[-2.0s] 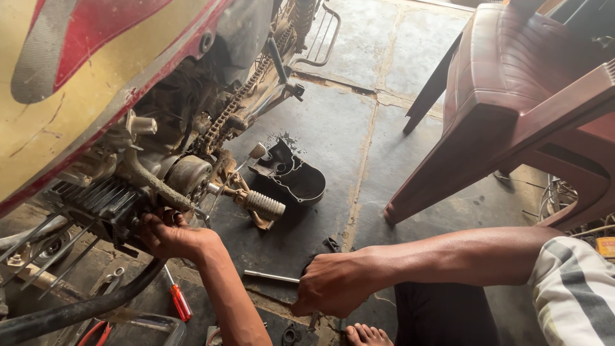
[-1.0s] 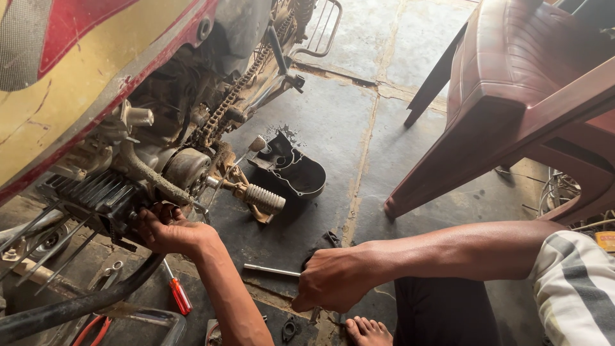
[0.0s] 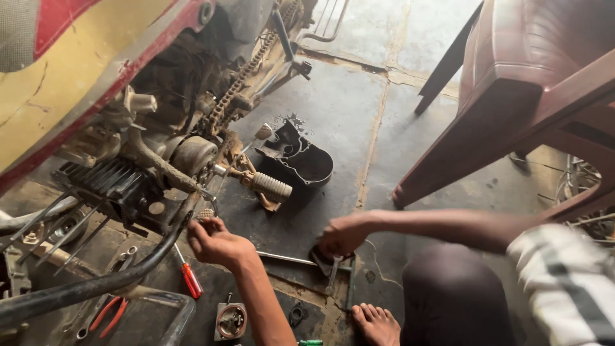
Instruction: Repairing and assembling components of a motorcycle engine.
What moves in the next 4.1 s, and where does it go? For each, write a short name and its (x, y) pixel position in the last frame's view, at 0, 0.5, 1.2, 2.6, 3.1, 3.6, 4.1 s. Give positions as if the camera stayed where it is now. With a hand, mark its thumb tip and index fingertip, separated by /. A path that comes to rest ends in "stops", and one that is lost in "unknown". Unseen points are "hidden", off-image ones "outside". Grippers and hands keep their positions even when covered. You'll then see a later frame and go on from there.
black cloth rag: (323, 258) (323, 258) (323, 244) (348, 239) (352, 229) (366, 230) (349, 212)
small steel spanner: (332, 273) (314, 299) (325, 296) stops
small metal engine bolt: (195, 220) (224, 238) (260, 227) (330, 228) (329, 225) (323, 227) (314, 216)
left hand: (193, 222)/(197, 220) (216, 238)/(220, 237) (255, 230)/(259, 224) (339, 234)/(342, 221) (337, 232)/(329, 212) (329, 235)/(324, 221) (323, 224)/(315, 210)
right hand: (334, 257)/(332, 258) (335, 289)/(329, 287) (318, 279)/(316, 274) (343, 230)/(338, 218) (346, 226)/(342, 218) (506, 75)/(478, 58) (495, 98)/(454, 77)

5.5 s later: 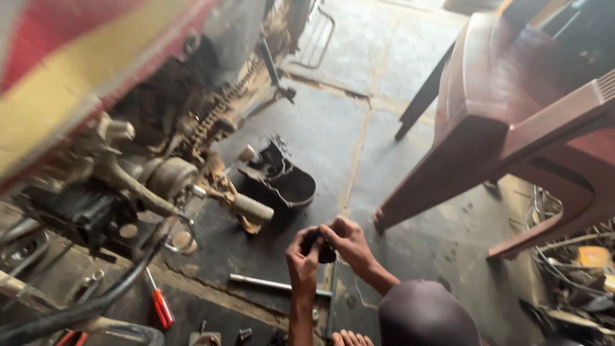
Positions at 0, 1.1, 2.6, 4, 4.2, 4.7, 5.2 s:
left hand: (321, 237)/(321, 230) (317, 235)/(316, 230) (323, 236)/(320, 228) (318, 233)/(315, 228) (316, 227)/(315, 223) (310, 225)/(307, 222) (305, 221)/(304, 220)
right hand: (323, 229)/(329, 236) (320, 234)/(322, 231) (325, 227)/(325, 223) (368, 171)/(366, 175) (396, 131)/(392, 131) (352, 167)/(354, 164) (457, 27)/(447, 18)

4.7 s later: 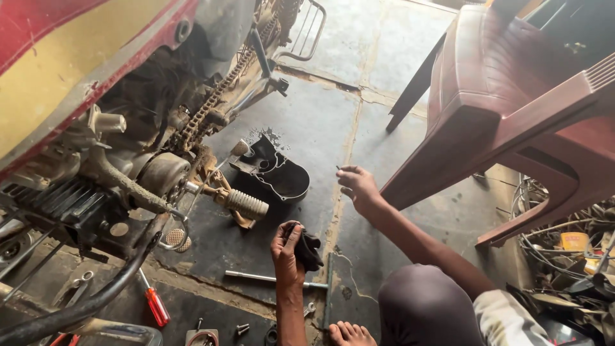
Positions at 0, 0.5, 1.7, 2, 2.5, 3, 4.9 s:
black cloth rag: (307, 250) (305, 247) (288, 249) (278, 246) (294, 243) (297, 250) (298, 235)
left hand: (298, 226)/(296, 223) (293, 223)/(293, 222) (283, 232)/(272, 221) (257, 235)/(255, 223) (289, 233)/(282, 228) (292, 236)/(297, 239) (286, 234)/(283, 223)
right hand: (339, 168)/(341, 165) (437, 32)/(428, 23) (289, 230)/(290, 225) (293, 238)/(291, 234) (296, 227)/(292, 219) (293, 225)/(298, 231) outside/(341, 344)

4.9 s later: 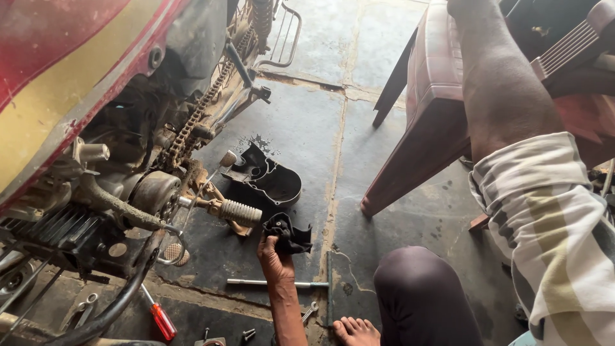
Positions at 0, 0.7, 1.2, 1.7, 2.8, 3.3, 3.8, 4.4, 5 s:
black cloth rag: (289, 236) (288, 241) (284, 235) (290, 248) stops
right hand: outside/(344, 341) (345, 115)/(334, 107) (372, 55)/(376, 19) (288, 231)/(278, 227) (291, 235)/(281, 224) (289, 238)/(284, 231) (288, 227)/(289, 220) (287, 234)/(283, 228) (286, 230)/(295, 226)

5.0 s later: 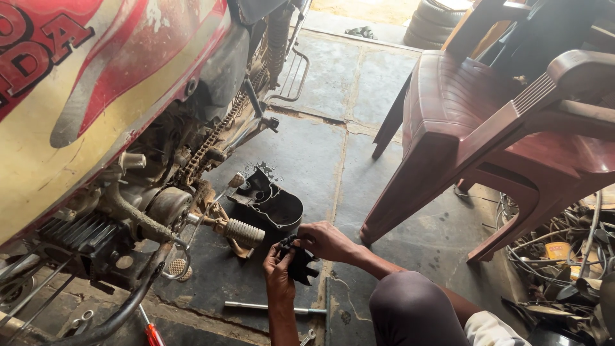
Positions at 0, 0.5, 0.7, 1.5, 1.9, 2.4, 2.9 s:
right hand: (295, 243)/(304, 240) (299, 249)/(298, 243) (313, 206)/(304, 197) (345, 197)/(324, 187) (397, 235)/(375, 210) (314, 248)/(299, 229) (305, 249)/(308, 238)

